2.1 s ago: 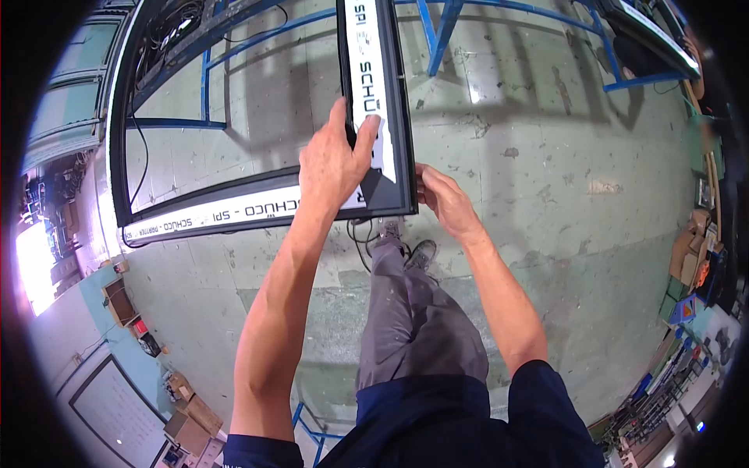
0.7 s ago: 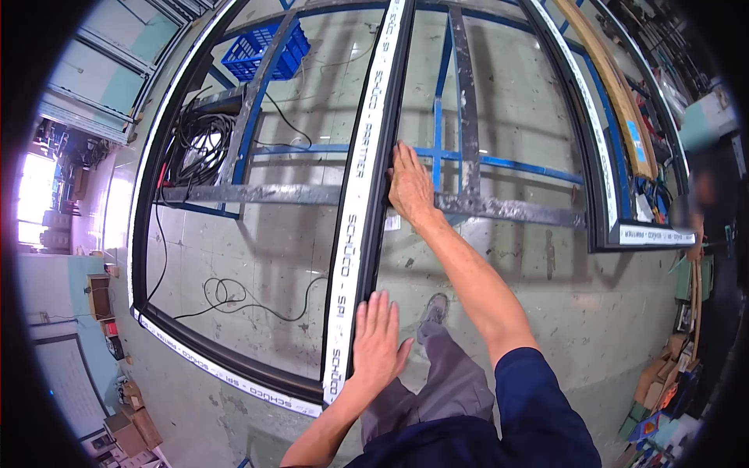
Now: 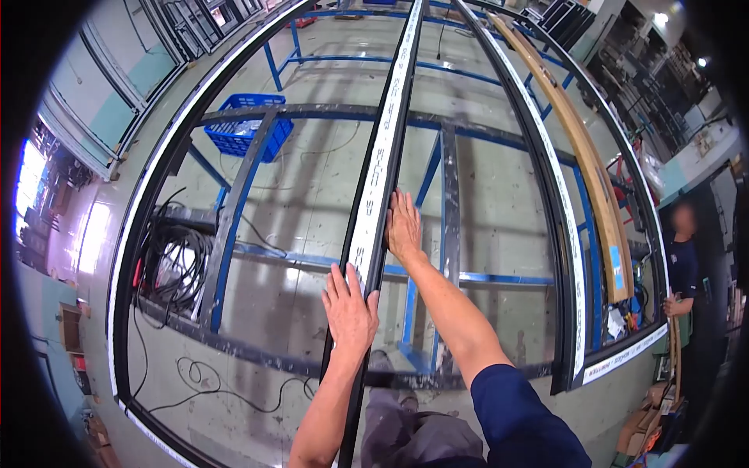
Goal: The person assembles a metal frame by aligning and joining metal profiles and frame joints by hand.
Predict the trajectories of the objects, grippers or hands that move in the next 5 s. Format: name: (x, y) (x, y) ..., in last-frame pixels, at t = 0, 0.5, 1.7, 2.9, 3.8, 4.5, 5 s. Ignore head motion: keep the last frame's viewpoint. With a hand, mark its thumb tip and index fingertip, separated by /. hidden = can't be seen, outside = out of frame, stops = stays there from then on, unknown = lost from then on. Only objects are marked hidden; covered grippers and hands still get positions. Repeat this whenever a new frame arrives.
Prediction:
left hand: (373, 295)/(346, 267) (392, 203)/(361, 179) outside outside (371, 467)/(357, 453) (381, 465)/(364, 451) (378, 465)/(365, 451)
right hand: (389, 210)/(396, 192) (400, 148)/(403, 136) (376, 401)/(376, 381) (362, 378)/(368, 382) (363, 373)/(371, 380) (361, 401)/(368, 401) (360, 389)/(365, 396)

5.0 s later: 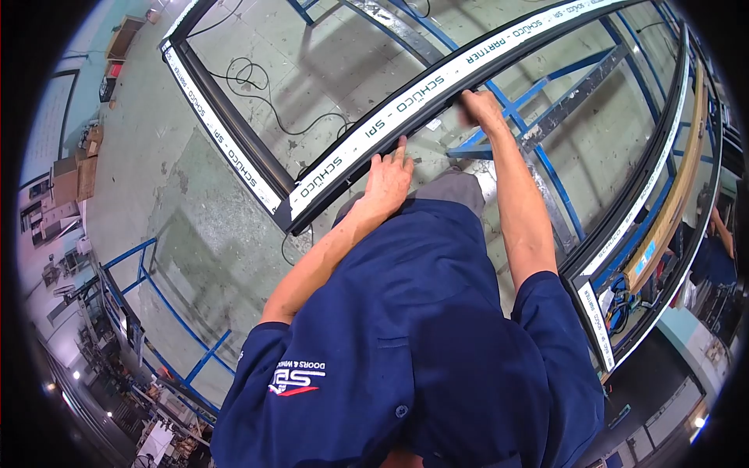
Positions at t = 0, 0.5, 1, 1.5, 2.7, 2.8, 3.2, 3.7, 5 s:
small black hand tool: (461, 103) (462, 102) (458, 105) (450, 118) (405, 155) (408, 152) (427, 136) (433, 130) (374, 177)
left hand: (401, 183)/(406, 158) (401, 185)/(404, 161) (402, 181)/(404, 159) (409, 168)/(409, 144) (310, 206)/(301, 184) stops
right hand: (463, 94)/(459, 105) (462, 97)/(458, 107) (460, 98)/(457, 111) (447, 114)/(450, 124) (404, 139)/(403, 153) (411, 135)/(408, 148) (430, 125)/(428, 131) (434, 119)/(433, 126) (375, 169)/(375, 180)

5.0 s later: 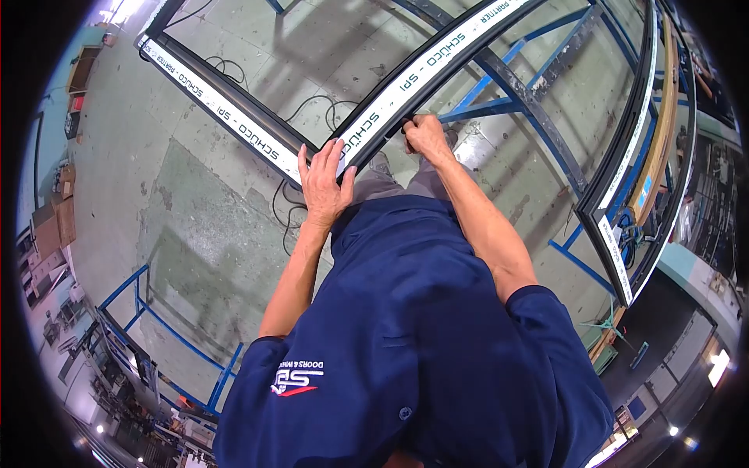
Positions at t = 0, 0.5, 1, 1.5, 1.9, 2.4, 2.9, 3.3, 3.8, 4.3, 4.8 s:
small black hand tool: (407, 133) (397, 141) (395, 146) (409, 131) (402, 137) (387, 152) (417, 119) (380, 155) (361, 175) (366, 167) (363, 167)
right hand: (408, 125)/(407, 136) (398, 133)/(398, 145) (395, 134)/(394, 146) (410, 119)/(408, 134) (402, 126)/(400, 139) (385, 142)/(384, 154) (423, 103)/(412, 113) (394, 127)/(377, 133) (363, 158)/(357, 170) (363, 167)/(370, 171) (365, 169)/(369, 169)

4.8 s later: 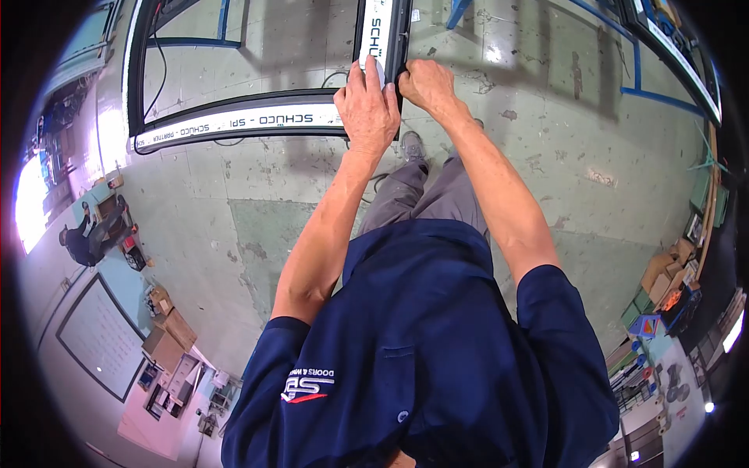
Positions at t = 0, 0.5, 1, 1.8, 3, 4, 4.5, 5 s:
small black hand tool: (403, 77) (404, 100) (403, 92) hidden outside outside outside outside
left hand: (391, 87)/(369, 56) (391, 88)/(369, 58) (392, 87)/(369, 56) (389, 86)/(367, 56) outside outside stops
right hand: (406, 77)/(410, 77) (398, 82)/(401, 93) (405, 74)/(395, 83) outside/(404, 0) outside outside outside outside

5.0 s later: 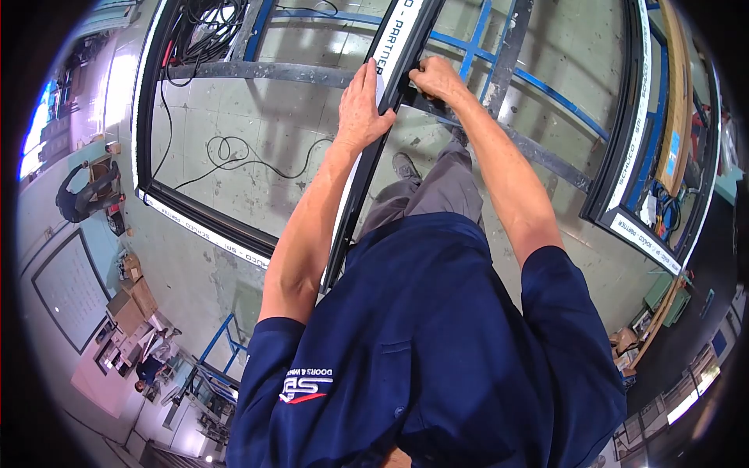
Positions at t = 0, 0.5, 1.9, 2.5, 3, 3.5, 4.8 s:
small black hand tool: (415, 78) (415, 80) (400, 126) (405, 123) (439, 28) outside outside
left hand: (389, 110)/(368, 59) (389, 111)/(368, 59) (389, 112)/(370, 59) (388, 111)/(369, 59) (397, 103)/(375, 50) (399, 86)/(374, 48) (398, 87)/(374, 46)
right hand: (413, 71)/(423, 82) (413, 77)/(420, 86) (394, 117)/(400, 129) (401, 110)/(405, 122) (434, 24)/(439, 32) outside outside/(452, 0)

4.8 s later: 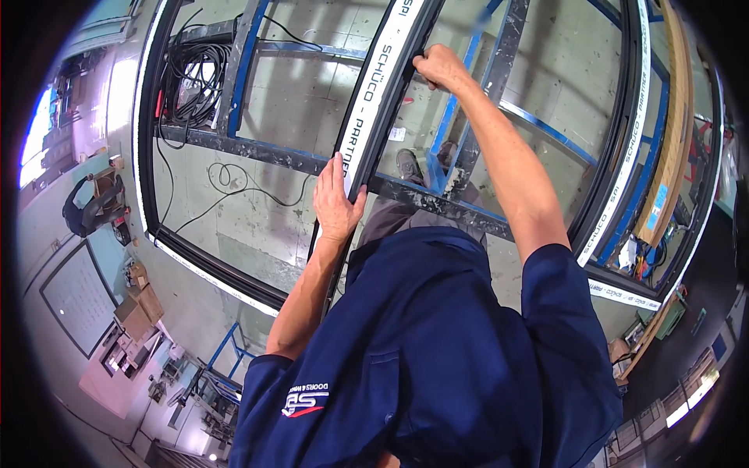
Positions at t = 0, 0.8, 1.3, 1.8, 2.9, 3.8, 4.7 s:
small black hand tool: (419, 64) (413, 79) (404, 103) (402, 105) (389, 136) (404, 100) (378, 180)
left hand: (362, 188)/(336, 153) (362, 189)/(336, 152) (361, 191)/(336, 154) (363, 192)/(335, 155) (362, 194)/(336, 154) (363, 196)/(338, 155) (351, 211)/(329, 160)
right hand: (417, 62)/(422, 69) (414, 78)/(416, 86) (401, 100)/(407, 114) (402, 105)/(408, 114) (390, 136)/(394, 143) (393, 102)/(402, 105) (371, 197)/(391, 177)

